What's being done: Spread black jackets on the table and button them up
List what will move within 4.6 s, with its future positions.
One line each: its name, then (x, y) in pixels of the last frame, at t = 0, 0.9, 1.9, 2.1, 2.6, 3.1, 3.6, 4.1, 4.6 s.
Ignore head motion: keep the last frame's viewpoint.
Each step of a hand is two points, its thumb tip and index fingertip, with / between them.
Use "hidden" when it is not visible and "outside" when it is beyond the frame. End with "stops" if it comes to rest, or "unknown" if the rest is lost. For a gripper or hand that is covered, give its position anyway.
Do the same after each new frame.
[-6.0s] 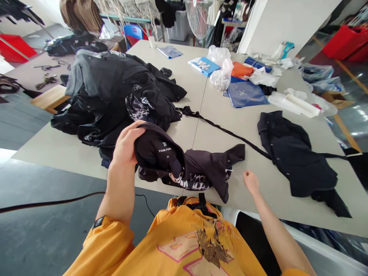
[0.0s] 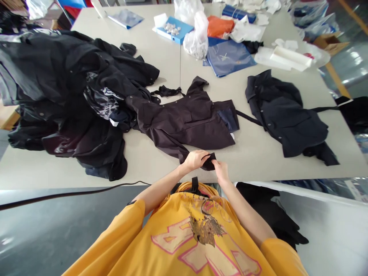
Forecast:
left hand: (210, 157)/(211, 158) (211, 167)/(210, 169) (182, 159)/(185, 152) (191, 167)/(194, 158) (209, 160)/(209, 161) (210, 164)/(213, 164) (211, 168)/(213, 165) (207, 161)/(207, 161) (208, 164)/(207, 161)

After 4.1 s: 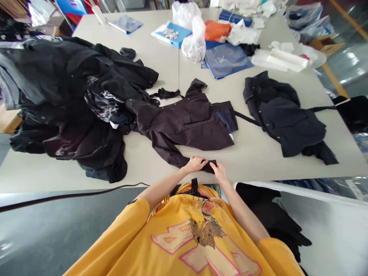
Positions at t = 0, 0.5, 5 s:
black jacket with printed lining: (183, 123) (182, 123) (177, 127)
left hand: (206, 161)/(206, 161) (207, 165)/(206, 161) (159, 135)/(163, 131)

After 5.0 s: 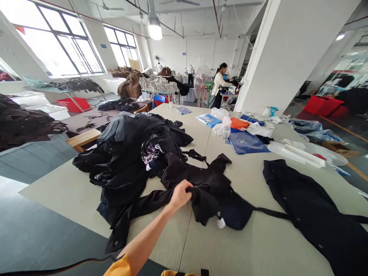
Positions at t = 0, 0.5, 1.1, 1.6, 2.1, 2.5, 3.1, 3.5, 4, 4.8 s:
black jacket with printed lining: (204, 190) (150, 211) (151, 202) (157, 200) (159, 202) (158, 201) (160, 200) (156, 201) stops
left hand: (188, 192)/(192, 190) (155, 182)/(158, 177) (216, 210)/(217, 201) (216, 206)/(216, 209) (217, 220)/(214, 220) (223, 226)/(219, 229) (228, 218)/(227, 220) (222, 247)/(234, 251) (219, 234)/(217, 238) (233, 260)/(230, 258)

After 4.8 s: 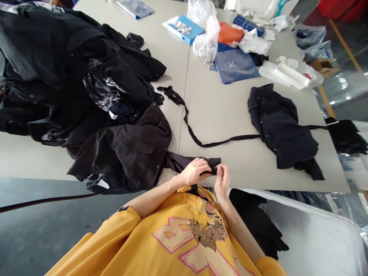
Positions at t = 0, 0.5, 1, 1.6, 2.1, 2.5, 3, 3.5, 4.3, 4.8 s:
left hand: (212, 175)/(210, 173) (208, 175)/(208, 174) (212, 175)/(210, 174) (210, 173)/(207, 172) (210, 172)/(207, 172) (212, 172)/(210, 172) (214, 171)/(207, 172) (204, 165)/(203, 165) (205, 159)/(205, 158) (207, 158)/(207, 157)
right hand: (219, 168)/(216, 167) (218, 167)/(223, 165) (214, 171)/(214, 164) (214, 171)/(212, 165) (215, 170)/(215, 166) (212, 170)/(212, 169) (211, 170)/(209, 173) (215, 160)/(216, 164) (213, 157)/(217, 168) (213, 158)/(217, 168)

